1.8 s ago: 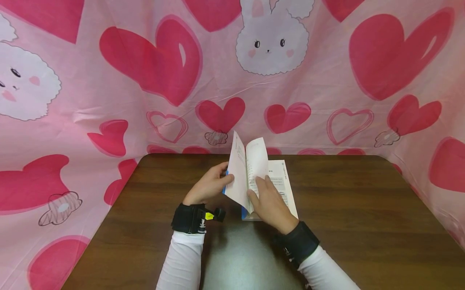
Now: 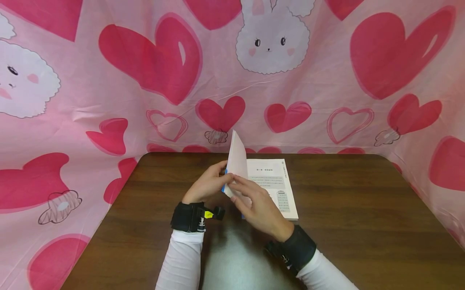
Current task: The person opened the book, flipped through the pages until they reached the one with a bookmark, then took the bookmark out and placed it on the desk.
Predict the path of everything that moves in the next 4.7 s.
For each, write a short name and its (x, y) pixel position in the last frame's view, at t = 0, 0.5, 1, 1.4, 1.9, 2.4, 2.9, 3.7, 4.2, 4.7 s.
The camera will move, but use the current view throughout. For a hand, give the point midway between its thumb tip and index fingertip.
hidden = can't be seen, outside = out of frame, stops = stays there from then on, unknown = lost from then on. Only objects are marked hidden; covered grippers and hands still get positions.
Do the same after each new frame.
right hand: (231, 192) (258, 195) (270, 201) (270, 202) (270, 201) (265, 196) (253, 188) (257, 172) (250, 188) (246, 184)

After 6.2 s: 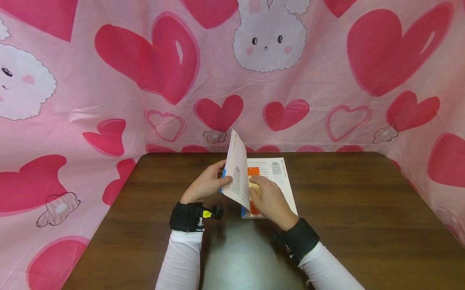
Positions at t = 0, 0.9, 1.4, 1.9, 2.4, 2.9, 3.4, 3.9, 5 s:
orange and yellow bookmark: (254, 189) (266, 187) (275, 188) (277, 188) (284, 187) (294, 176) (296, 174) (300, 180) (328, 191)
right hand: (248, 187) (261, 203) (274, 197) (285, 190) (289, 190) (302, 172) (304, 167) (306, 175) (338, 188)

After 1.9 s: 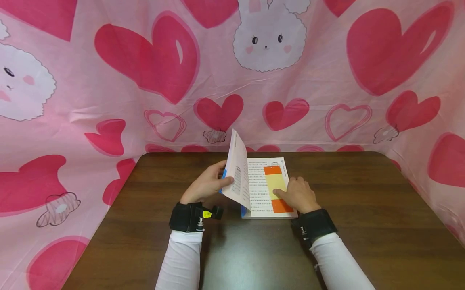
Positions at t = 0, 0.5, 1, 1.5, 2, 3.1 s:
orange and yellow bookmark: (277, 188) (284, 187) (294, 176) (296, 173) (300, 180) (329, 190)
right hand: (285, 190) (289, 189) (302, 171) (305, 167) (306, 174) (339, 188)

